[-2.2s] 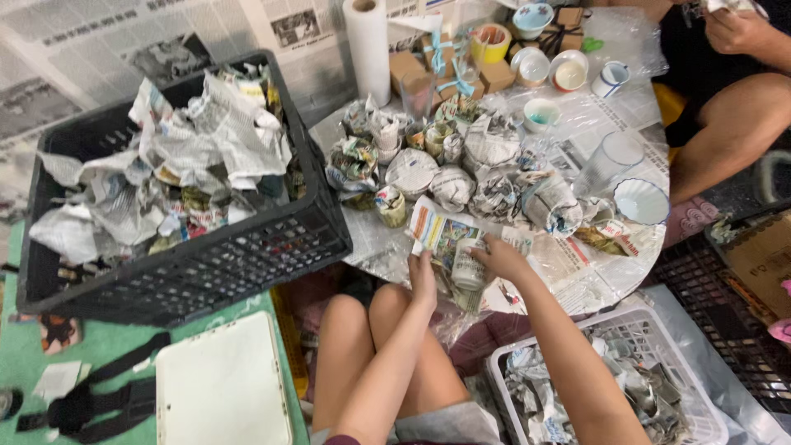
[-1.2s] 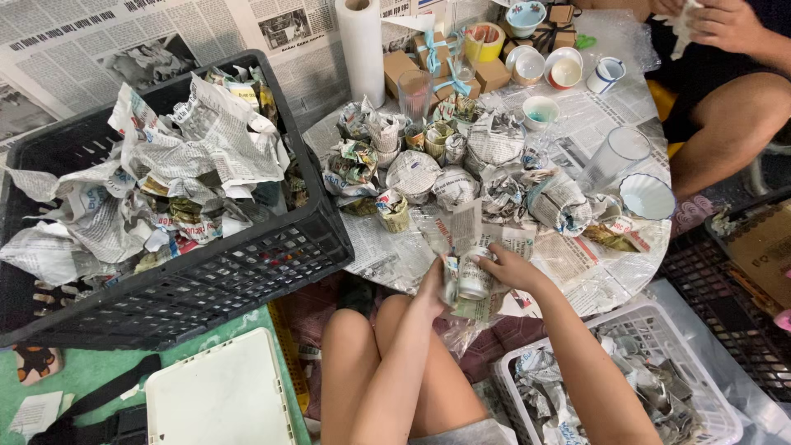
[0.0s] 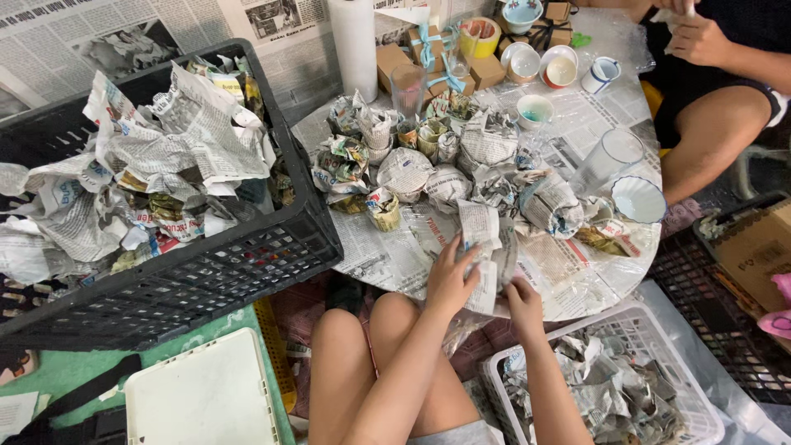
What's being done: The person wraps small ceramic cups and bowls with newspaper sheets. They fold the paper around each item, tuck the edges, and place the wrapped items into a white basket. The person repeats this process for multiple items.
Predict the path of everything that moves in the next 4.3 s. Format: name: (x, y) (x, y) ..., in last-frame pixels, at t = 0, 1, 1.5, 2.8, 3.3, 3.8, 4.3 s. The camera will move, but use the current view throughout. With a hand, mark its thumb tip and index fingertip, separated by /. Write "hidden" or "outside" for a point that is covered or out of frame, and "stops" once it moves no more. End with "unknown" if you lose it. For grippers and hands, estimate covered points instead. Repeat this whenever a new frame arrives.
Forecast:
small paper-covered ceramic cup: (477, 284) (474, 278) (471, 246) (473, 268) (480, 260) (473, 260) (485, 261)
small colorful newspaper piece: (480, 253) (481, 245) (465, 231) (447, 252) (433, 256) (419, 248) (479, 235)
left hand: (478, 270)/(478, 248) (483, 259)/(486, 250) (459, 250)/(441, 228) (415, 256)/(418, 254) (382, 255)/(385, 247) (404, 245)/(373, 247) (471, 257)/(460, 232)
right hand: (507, 285)/(504, 282) (503, 284)/(505, 273) (475, 257)/(483, 228) (482, 277)/(500, 262) (474, 281)/(471, 258) (463, 281)/(489, 244) (469, 275)/(491, 241)

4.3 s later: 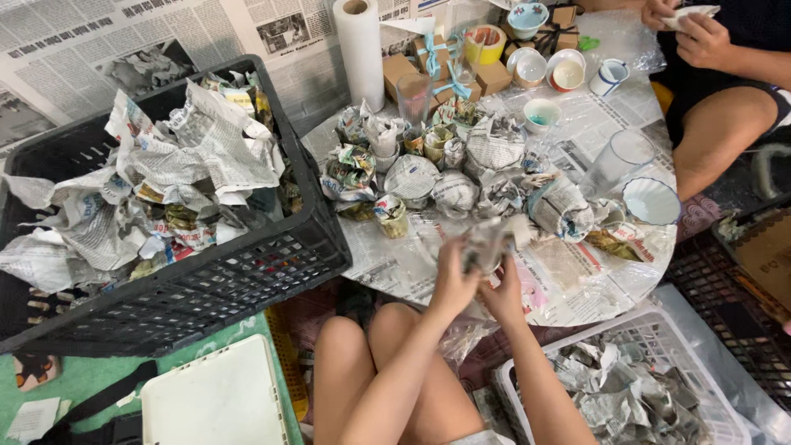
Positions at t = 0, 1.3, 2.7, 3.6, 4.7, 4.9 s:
small paper-covered ceramic cup: (491, 268) (472, 267) (477, 260) (408, 239) stops
small colorful newspaper piece: (484, 242) (469, 254) (477, 254) (413, 232) stops
crumpled text-covered newspaper sheet: (232, 146) (232, 146) (232, 146) (232, 146) (249, 226) (221, 231)
left hand: (476, 264)/(465, 238) (445, 252)/(448, 251) (476, 264)/(469, 252) (190, 211)/(132, 164) (214, 234)/(204, 216) (188, 223)/(145, 191)
right hand: (474, 282)/(497, 248) (483, 265)/(490, 239) (475, 282)/(499, 234) (423, 235)/(462, 206) (147, 147)/(142, 128) (143, 153)/(117, 120)

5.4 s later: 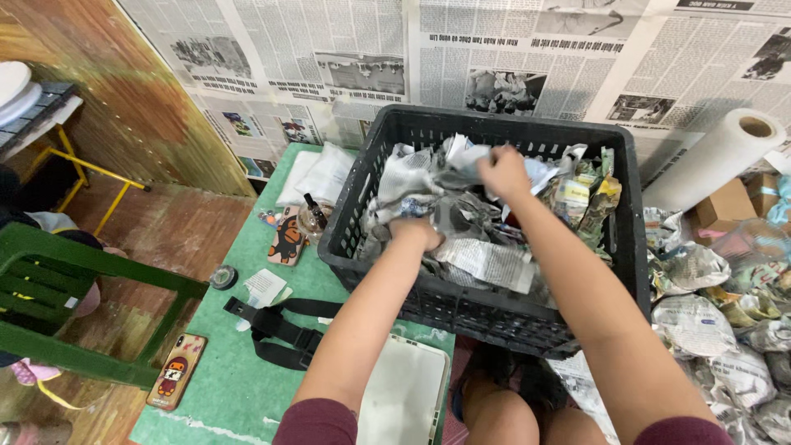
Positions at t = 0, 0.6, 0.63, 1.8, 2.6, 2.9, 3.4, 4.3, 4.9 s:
crumpled newspaper with blue patch: (476, 163) (505, 162) (501, 159) (675, 441) (429, 203) (415, 212) (416, 176) hidden hidden
crumpled text-covered newspaper sheet: (484, 262) (513, 271) (513, 271) (513, 271) (517, 276) (519, 245) (526, 260) (539, 267) (539, 267)
crumpled newspaper with red lettering: hidden hidden hidden (474, 279) (452, 245) (447, 237) (463, 244) stops
large folded newspaper sheet: hidden hidden hidden hidden hidden hidden hidden (450, 125) (511, 199)
left hand: (445, 236)/(424, 220) (480, 210)/(460, 171) (481, 209)/(460, 169) outside/(635, 376) (497, 246)/(490, 226) (456, 190)/(463, 195) (472, 181)/(465, 158) (429, 114)/(420, 109) (551, 261)/(509, 262)
right hand: (483, 162)/(491, 163) (535, 108)/(514, 118) (531, 109)/(508, 118) (610, 431)/(646, 402) (458, 209)/(452, 186) (490, 221)/(480, 206) (487, 206)/(484, 191) (504, 174)/(501, 165) (548, 312)/(593, 187)

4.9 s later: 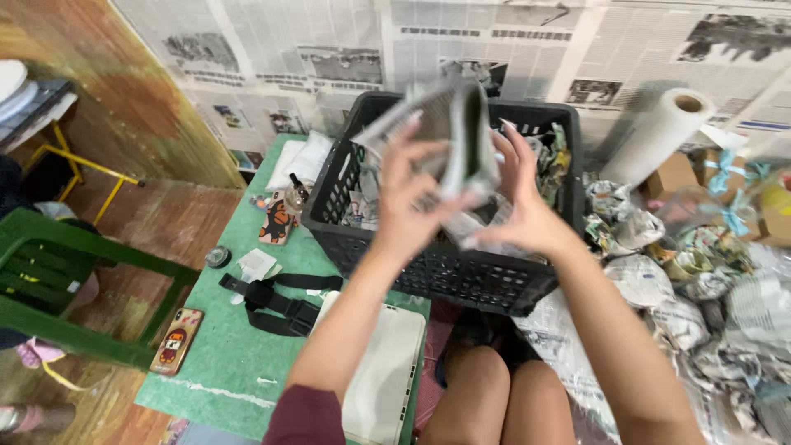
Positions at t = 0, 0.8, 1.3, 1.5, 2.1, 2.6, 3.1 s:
large folded newspaper sheet: (442, 146) (533, 436) outside outside outside outside (513, 444)
left hand: (473, 193)/(441, 195) outside outside outside (421, 410)/(417, 414) (404, 440)/(405, 416) outside/(532, 420)
right hand: (477, 239)/(509, 137) outside outside outside outside outside outside

